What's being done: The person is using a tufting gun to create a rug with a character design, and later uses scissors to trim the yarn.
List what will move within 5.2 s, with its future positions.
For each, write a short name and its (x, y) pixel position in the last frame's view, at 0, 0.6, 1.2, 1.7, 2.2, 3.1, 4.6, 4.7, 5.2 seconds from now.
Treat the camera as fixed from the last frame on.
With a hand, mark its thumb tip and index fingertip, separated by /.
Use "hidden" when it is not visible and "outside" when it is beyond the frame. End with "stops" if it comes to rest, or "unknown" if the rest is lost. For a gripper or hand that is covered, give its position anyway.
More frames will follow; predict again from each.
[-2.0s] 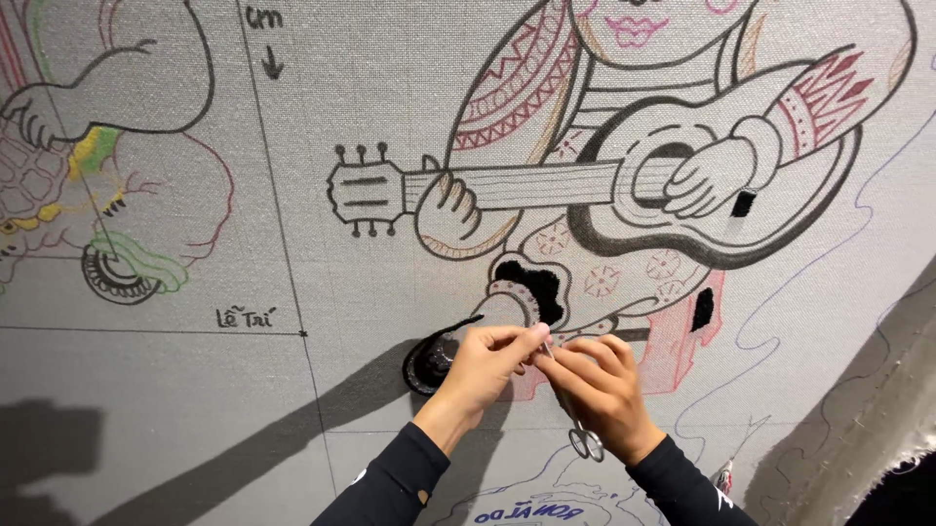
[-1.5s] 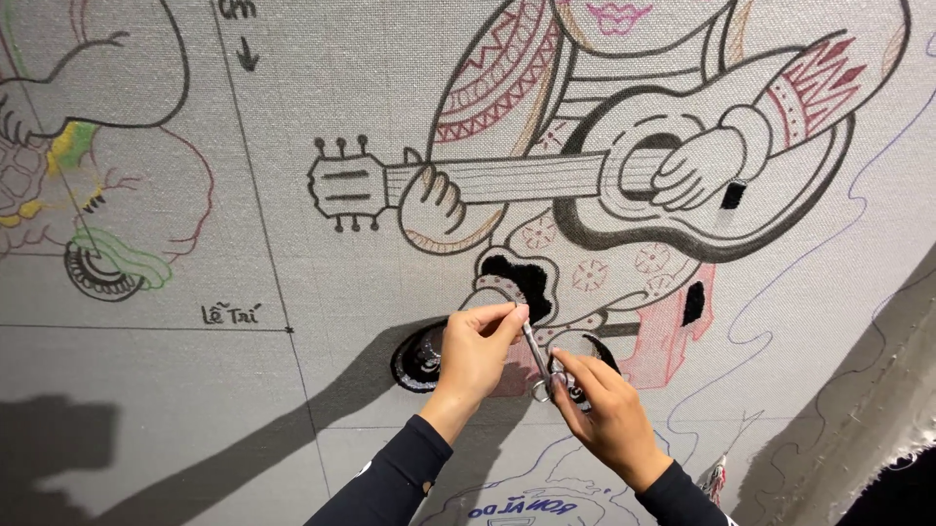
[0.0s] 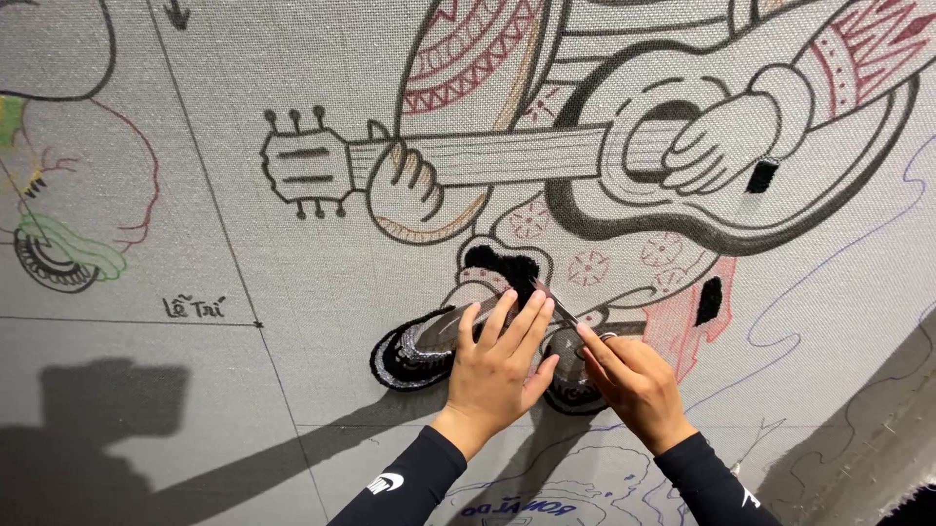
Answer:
left hand: (554, 358)/(548, 301) (555, 361)/(554, 306) (556, 354)/(553, 293) (551, 356)/(552, 298) (545, 342)/(542, 297) (525, 318)/(507, 283) (523, 332)/(509, 292) stops

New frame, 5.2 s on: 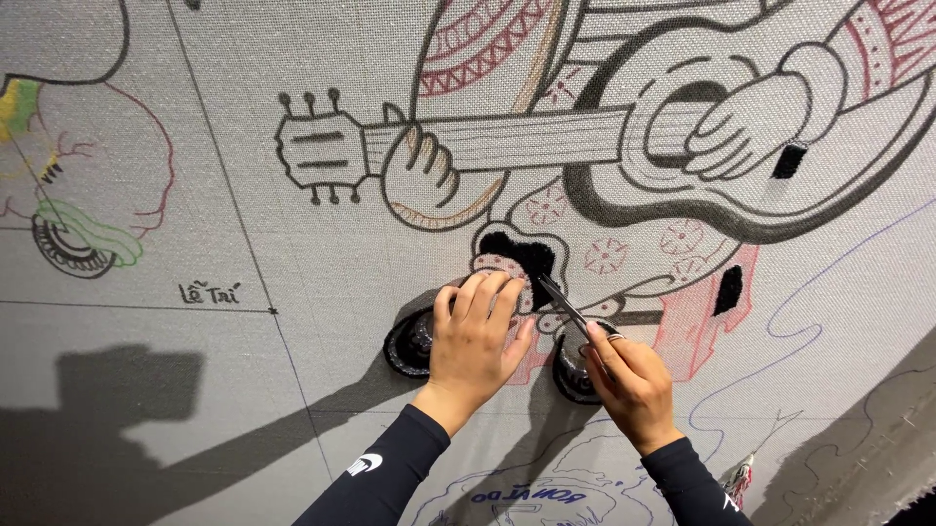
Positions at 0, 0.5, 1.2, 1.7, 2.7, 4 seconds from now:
left hand: (531, 323)/(517, 281) (532, 317)/(518, 276) (537, 301)/(528, 264) (525, 277)/(521, 270) (504, 285)/(511, 295) (532, 258)/(525, 251)

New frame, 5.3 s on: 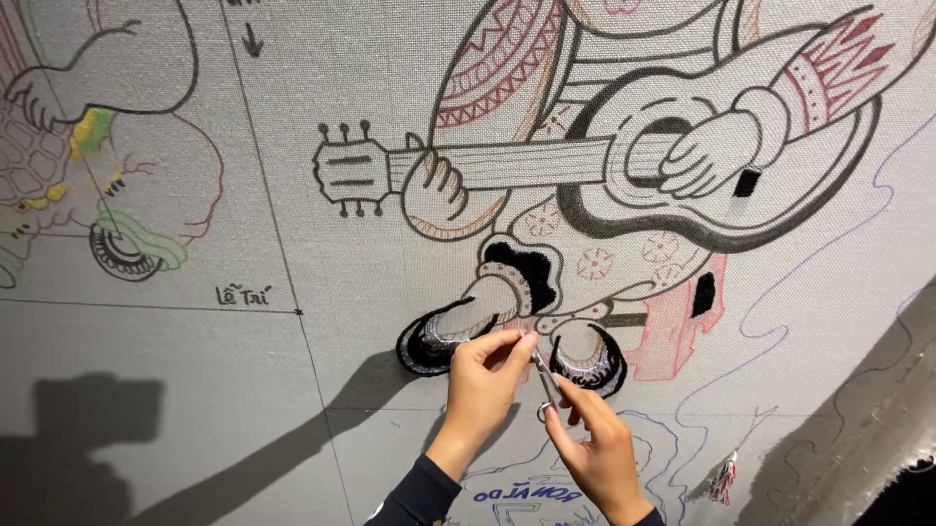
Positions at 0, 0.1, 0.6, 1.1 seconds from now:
small metal scissors: (547, 381) (539, 399) (522, 435) (539, 459)
left hand: (534, 342)/(536, 348) (525, 365)/(528, 365) (502, 394)/(511, 386) (516, 409)/(522, 417)
right hand: (549, 411)/(560, 374) (543, 432)/(550, 396) (524, 478)/(526, 449) (548, 504)/(549, 476)

